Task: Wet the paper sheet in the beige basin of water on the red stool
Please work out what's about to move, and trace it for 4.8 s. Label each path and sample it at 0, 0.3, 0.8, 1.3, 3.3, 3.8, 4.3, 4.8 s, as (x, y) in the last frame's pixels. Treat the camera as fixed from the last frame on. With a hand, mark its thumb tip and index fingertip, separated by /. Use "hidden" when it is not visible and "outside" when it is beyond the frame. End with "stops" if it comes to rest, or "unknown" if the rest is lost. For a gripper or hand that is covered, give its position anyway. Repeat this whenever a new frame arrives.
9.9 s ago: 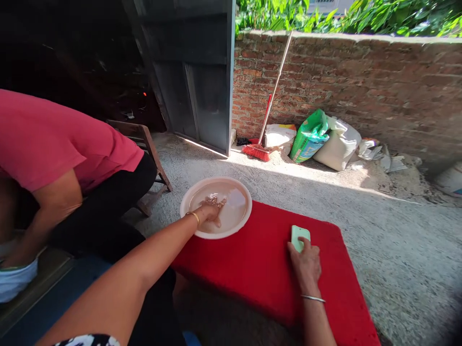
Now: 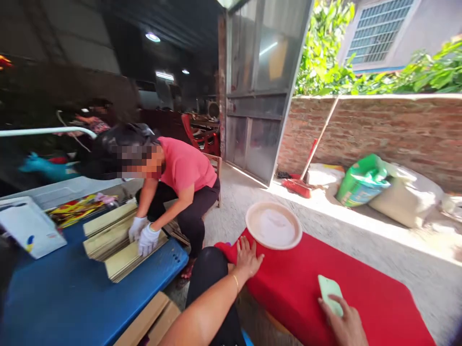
mint green phone: (331, 294) (305, 284) (372, 328) (345, 309) (350, 308) stops
right hand: (327, 297)/(328, 299) (297, 292)/(299, 289) (365, 342)/(370, 336) (334, 318)/(340, 310) outside outside (342, 315)/(351, 309) (344, 319)/(349, 316)

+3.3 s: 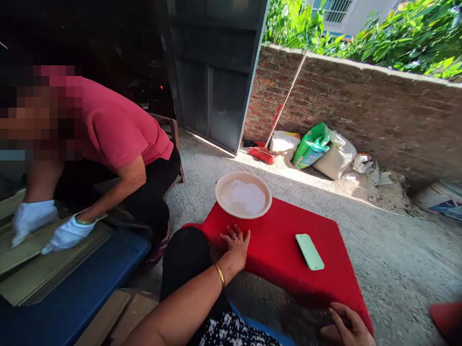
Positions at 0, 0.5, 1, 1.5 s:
left hand: (239, 242)/(249, 231) (239, 246)/(247, 231) (234, 251)/(244, 233) (241, 252)/(247, 232)
right hand: (330, 308)/(331, 306) (315, 303)/(315, 302) (303, 258)/(309, 251) (304, 260)/(307, 256)

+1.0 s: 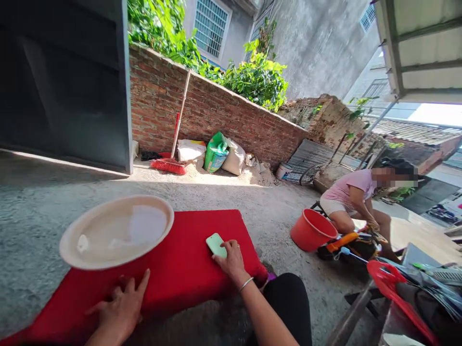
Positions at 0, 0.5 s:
left hand: (132, 310)/(147, 273) (141, 305)/(148, 271)

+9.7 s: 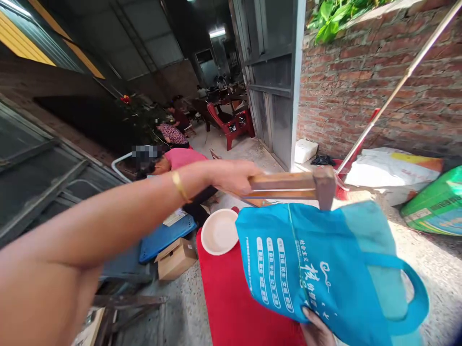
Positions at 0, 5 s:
beige plastic basin: (220, 232) outside
left hand: (248, 194)/(254, 194) outside
right hand: (305, 309)/(305, 286) outside/(207, 345)

